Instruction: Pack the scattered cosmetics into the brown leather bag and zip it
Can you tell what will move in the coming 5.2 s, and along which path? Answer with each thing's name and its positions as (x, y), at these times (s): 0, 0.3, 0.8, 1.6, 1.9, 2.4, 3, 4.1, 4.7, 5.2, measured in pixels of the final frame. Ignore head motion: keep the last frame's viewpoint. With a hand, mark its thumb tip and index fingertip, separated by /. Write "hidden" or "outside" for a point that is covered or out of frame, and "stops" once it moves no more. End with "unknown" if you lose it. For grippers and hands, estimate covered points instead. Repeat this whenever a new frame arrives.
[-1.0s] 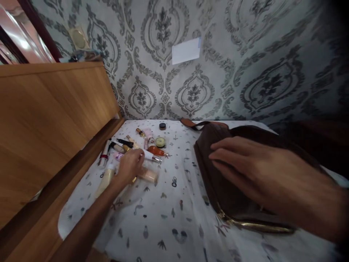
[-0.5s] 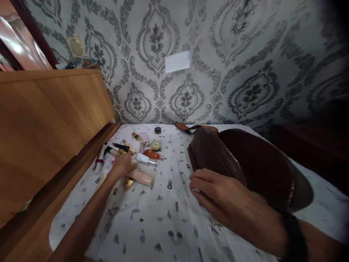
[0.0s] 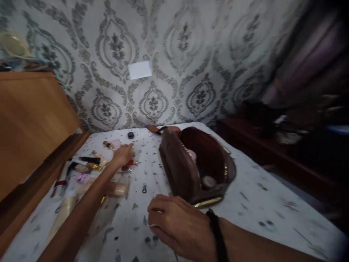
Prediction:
round jar with dark green lid: (131, 151) (133, 151) (168, 175) (221, 144) (216, 159) (204, 165) (201, 166) stops
right hand: (154, 227)/(158, 233) (165, 218)/(158, 208) (173, 200)/(164, 168) (220, 148)/(218, 138) (215, 166)/(207, 155) (204, 172)/(198, 164) (202, 173)/(197, 163) (147, 203)/(159, 217) (141, 179)/(144, 193) (141, 181)/(144, 194)

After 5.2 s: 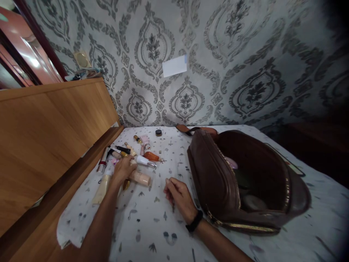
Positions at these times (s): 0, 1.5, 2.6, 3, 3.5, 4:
small cream jar with gold lid: hidden (162, 179) (169, 174) (168, 175) (168, 176) (171, 176)
left hand: (135, 163)/(135, 159) (162, 183)/(164, 169) (169, 180)/(168, 170) (169, 182)/(170, 173) (171, 183)/(168, 177) (172, 185)/(170, 173)
right hand: (164, 178)/(166, 192) (176, 183)/(172, 177) (172, 180)/(170, 175) (171, 180)/(169, 174) (177, 176)/(171, 179) (180, 176)/(173, 180)

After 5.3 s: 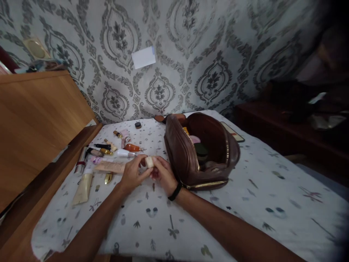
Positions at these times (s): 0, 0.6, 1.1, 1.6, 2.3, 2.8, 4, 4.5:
small cream jar with gold lid: (149, 162) (202, 131) (219, 145) (220, 148) (218, 157) (218, 161) (213, 164) (213, 163)
left hand: (150, 168)/(148, 159) (168, 178)/(172, 172) (192, 194)/(196, 191) (207, 190)/(218, 177) (207, 195)/(221, 193) (204, 194)/(218, 189) (206, 196)/(212, 192) (206, 194)/(213, 192)
right hand: (152, 157)/(150, 162) (214, 128)/(199, 128) (220, 145)/(215, 143) (220, 149)/(210, 146) (215, 155)/(214, 156) (216, 159)/(205, 151) (215, 164)/(195, 142) (216, 162)/(194, 141)

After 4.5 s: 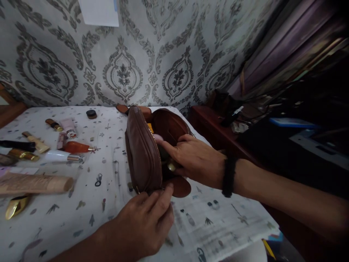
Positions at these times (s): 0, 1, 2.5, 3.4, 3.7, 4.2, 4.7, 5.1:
small jar with black lid: (92, 114) (92, 114) (92, 114) (92, 114) (93, 113) (95, 151) (93, 179) (96, 179)
left hand: (164, 216)/(171, 205) (154, 201)/(166, 201) (125, 154)/(132, 156) (95, 114)/(91, 107) (98, 114)/(95, 110) (93, 151)/(98, 146) (81, 174)/(99, 169) (85, 176)/(101, 167)
right hand: (176, 165)/(157, 141) (166, 181)/(149, 170) (127, 198)/(120, 205) (88, 192)/(87, 197) (91, 191)/(89, 196) (101, 172)/(98, 172) (99, 172)/(94, 175) (99, 170)/(93, 177)

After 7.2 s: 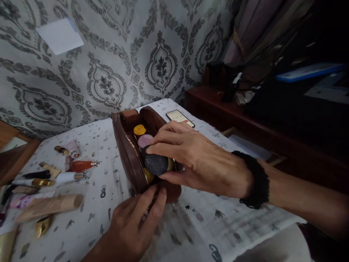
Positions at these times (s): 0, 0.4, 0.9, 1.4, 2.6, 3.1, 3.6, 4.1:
round jar with dark green lid: (146, 151) (146, 151) hidden hidden (152, 150) (147, 158) hidden hidden
small jar with black lid: (156, 163) (152, 171) (153, 174) (150, 173) (148, 170) stops
left hand: (147, 209)/(164, 191) (148, 211)/(164, 194) (147, 213)/(162, 193) (148, 217)/(164, 196) (149, 219)/(162, 193) (143, 214)/(156, 191) (144, 217)/(156, 196) (142, 214)/(157, 195)
right hand: (157, 170)/(152, 161) (154, 173)/(153, 170) (160, 178)/(157, 176) (151, 176)/(146, 165) (152, 156)/(139, 147) (167, 112)/(164, 111) (159, 146)/(152, 144) (159, 148)/(148, 142)

